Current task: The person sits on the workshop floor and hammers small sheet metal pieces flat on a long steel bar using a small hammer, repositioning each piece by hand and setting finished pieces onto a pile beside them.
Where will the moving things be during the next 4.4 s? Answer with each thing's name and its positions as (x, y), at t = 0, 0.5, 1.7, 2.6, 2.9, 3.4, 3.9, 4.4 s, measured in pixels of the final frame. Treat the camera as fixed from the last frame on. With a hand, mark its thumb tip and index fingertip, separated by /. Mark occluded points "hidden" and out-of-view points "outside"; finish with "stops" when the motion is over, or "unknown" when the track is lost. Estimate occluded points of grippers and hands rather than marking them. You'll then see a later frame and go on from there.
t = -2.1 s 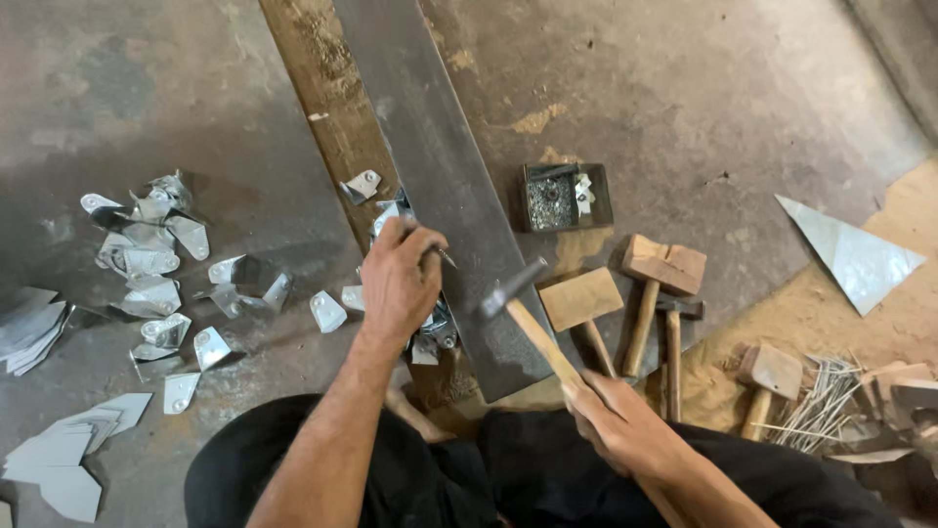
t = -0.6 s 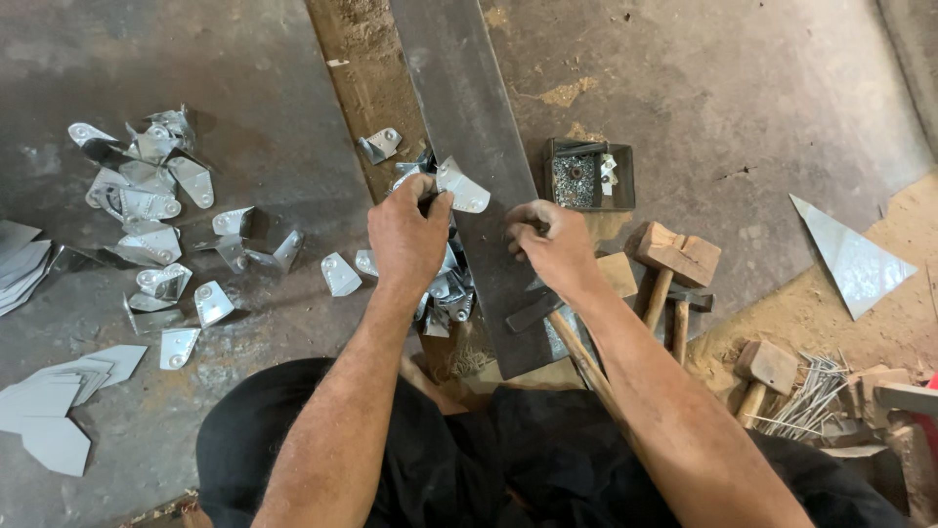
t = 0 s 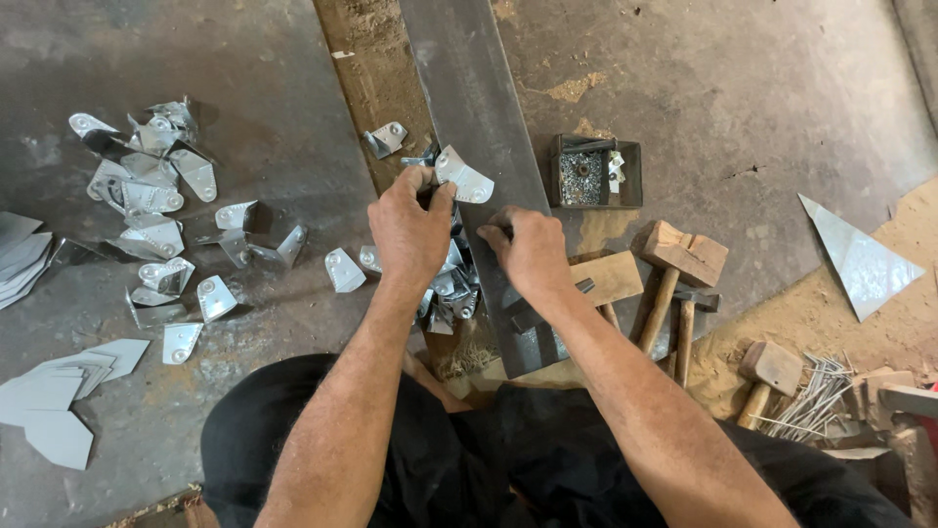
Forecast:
small steel hammer with wooden handle: (575, 352) (575, 352) (574, 278) (567, 280) (578, 288) (557, 286) stops
bent sheet metal corner bracket: (462, 177) (473, 208) (479, 217) stops
left hand: (449, 185)/(439, 180) (465, 209)/(458, 200) (463, 216)/(456, 212) stops
right hand: (485, 228)/(489, 224) (584, 374)/(615, 354) (569, 316)/(579, 303) (566, 314)/(578, 301) (569, 317)/(578, 302) (563, 317)/(573, 305) (562, 314)/(566, 312) (566, 318)/(580, 295)

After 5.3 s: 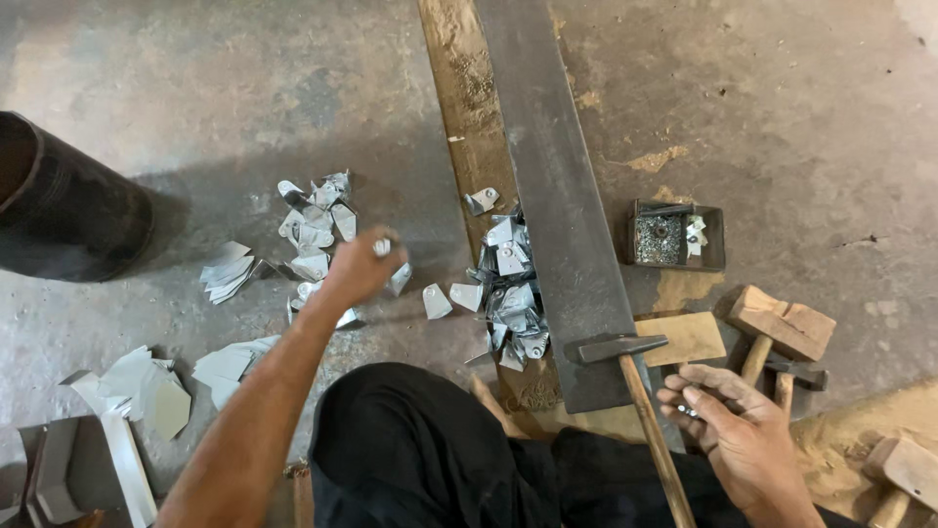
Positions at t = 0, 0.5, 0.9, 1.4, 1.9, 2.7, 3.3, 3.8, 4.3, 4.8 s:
small steel hammer with wooden handle: (645, 411) (645, 411) (645, 411) (645, 411) (672, 415) (639, 342) (635, 335) (637, 339) (623, 329) (737, 348)
bent sheet metal corner bracket: (437, 302) (437, 302) (429, 297) (532, 236) (561, 268) (564, 275) stops
left hand: (401, 252)/(402, 239) (384, 280)/(364, 251) (431, 297)/(421, 285) (523, 236)/(516, 231) (551, 269)/(541, 263) stops
right hand: (696, 392)/(683, 374) (682, 385)/(676, 382) (619, 323)/(617, 314) (578, 270)/(581, 270) (668, 451)/(688, 441) (642, 380)/(658, 372) (648, 378)/(663, 364) (644, 378)/(658, 365) (637, 377)/(651, 369) (671, 376)/(676, 370)

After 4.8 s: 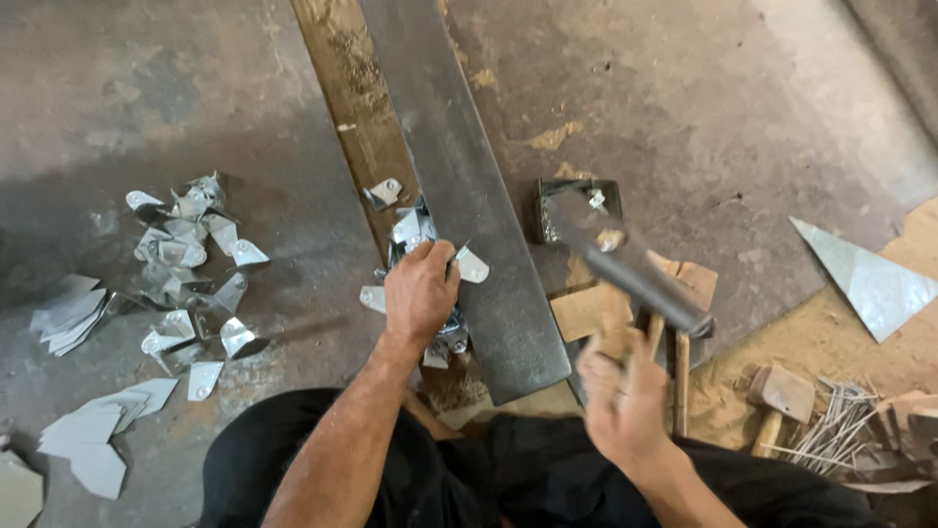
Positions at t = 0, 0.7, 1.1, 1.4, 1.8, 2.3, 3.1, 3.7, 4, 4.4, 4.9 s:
small steel hammer with wooden handle: (633, 315) (572, 396) (572, 396) (572, 396) (572, 396) (568, 356) (532, 303) (557, 309) (526, 305) (563, 392) (566, 400)
bent sheet metal corner bracket: (469, 265) (485, 282) (441, 225) (447, 231) (459, 248) (464, 256) (463, 256) (462, 257) (461, 255) (370, 270) (241, 292)
left hand: (458, 263)/(449, 257) (483, 276)/(484, 235) (442, 231)/(436, 226) (442, 232)/(433, 231) (452, 244)/(443, 240) (458, 251)/(446, 249) (454, 255)/(447, 251) (452, 254)/(445, 250) (452, 250)/(442, 250) (314, 266)/(312, 251) (409, 296)/(365, 267)
right hand: (579, 350)/(583, 343) (526, 451)/(519, 464) (511, 288)/(510, 287) (472, 269)/(482, 260) (550, 283)/(556, 287) (574, 374)/(580, 377) (543, 334)/(553, 323) (563, 345)/(563, 339) (536, 332)/(545, 333) (583, 388)/(584, 390) (583, 364)/(572, 360)

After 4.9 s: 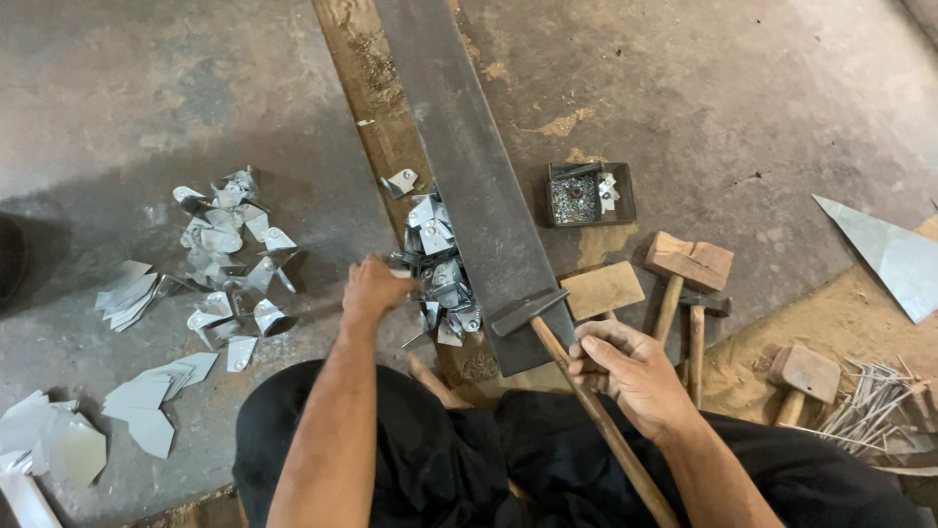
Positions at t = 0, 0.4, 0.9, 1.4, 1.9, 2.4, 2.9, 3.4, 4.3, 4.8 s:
small steel hammer with wooden handle: (575, 375) (575, 375) (575, 375) (575, 375) (569, 298) (552, 292) (559, 288) (542, 289) (570, 359) (573, 369)
bent sheet metal corner bracket: (399, 273) (478, 230) (469, 217) (481, 238) (484, 246) (484, 247) (484, 247) (483, 247) (466, 225) (477, 252)
left hand: (426, 280)/(385, 255) (486, 264)/(471, 198) (462, 228)/(454, 225) (470, 240)/(466, 230) (472, 247)/(467, 241) (472, 249)/(467, 245) (471, 249)/(466, 245) (471, 249)/(467, 243) (464, 239)/(473, 231) (471, 245)/(464, 239)
right hand: (593, 342)/(582, 338) (583, 336)/(577, 335) (513, 266)/(515, 260) (565, 383)/(598, 358) (589, 336)/(594, 337) (568, 327)/(580, 310) (568, 321)/(582, 312) (562, 327)/(576, 319) (591, 378)/(600, 388) (582, 305)/(576, 290)

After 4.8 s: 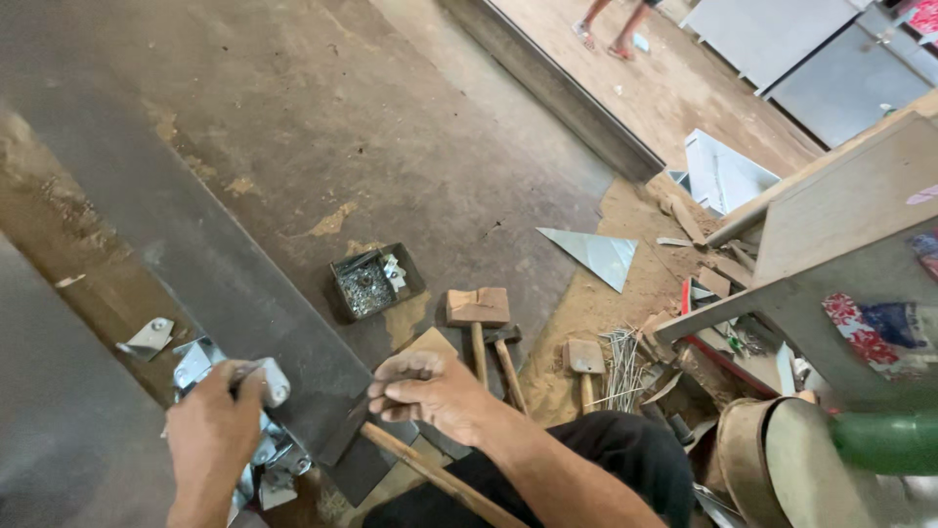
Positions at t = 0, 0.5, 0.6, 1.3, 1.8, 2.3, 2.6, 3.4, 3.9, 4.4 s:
small steel hammer with wooden handle: (418, 463) (418, 463) (418, 463) (418, 463) (367, 393) (344, 395) (351, 388) (360, 398) (367, 384) (381, 371)
bent sheet metal corner bracket: (264, 380) (216, 340) (216, 338) (279, 368) (283, 379) (282, 379) (281, 379) (272, 374) (270, 376) outside
left hand: (255, 373)/(244, 370) (213, 350)/(211, 354) (212, 349)/(204, 357) (264, 370)/(252, 366) (267, 380)/(258, 380) (266, 383)/(258, 383) (265, 383)/(257, 381) (261, 382)/(252, 382) (252, 382)/(238, 372) outside
right hand: (391, 388)/(381, 376) (287, 382)/(299, 365) (281, 383)/(297, 362) (401, 448)/(421, 413) (416, 417)/(427, 412) (392, 419)/(403, 399) (398, 413)/(407, 395) (401, 425)/(415, 428) (390, 395)/(412, 388) (349, 381)/(352, 386)

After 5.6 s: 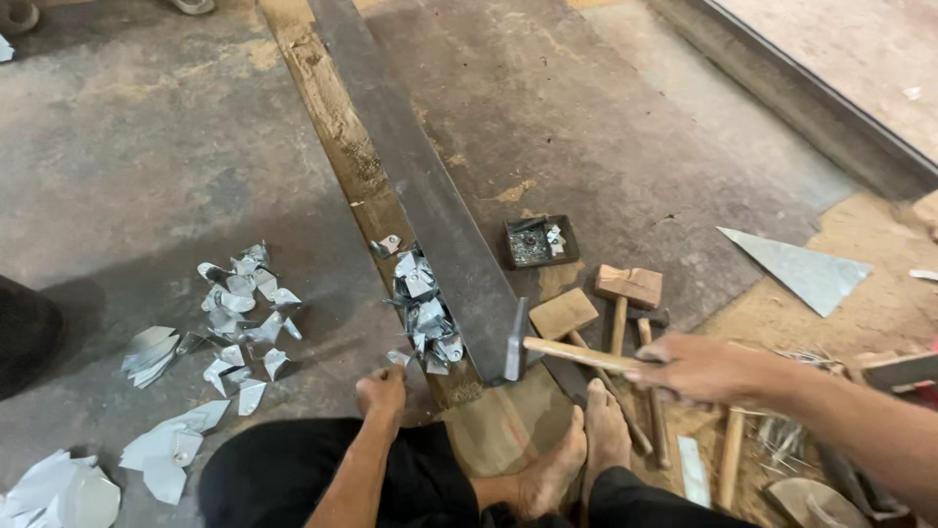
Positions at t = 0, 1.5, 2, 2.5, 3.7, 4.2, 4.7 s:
small steel hammer with wooden handle: (583, 355) (550, 384) (540, 378) (547, 341) (520, 331) (537, 376) (537, 376)
bent sheet metal corner bracket: (397, 359) (423, 286) (464, 303) (469, 308) (469, 308) (474, 322) (460, 328)
small dark metal box of washers: (541, 241) (541, 241) (541, 241) (541, 241) (541, 241) (541, 241) (549, 270)
left hand: (409, 348)/(404, 359) (422, 290)/(418, 296) (456, 304)/(447, 303) (457, 310)/(451, 307) (458, 312)/(455, 308) (466, 311)/(480, 281) (450, 323)/(451, 314)
right hand: (629, 378)/(642, 398) (457, 304)/(456, 295) (543, 387)/(551, 364) (566, 373)/(576, 366) (540, 368)/(555, 357) (550, 306)/(547, 283) (546, 292)/(542, 284)

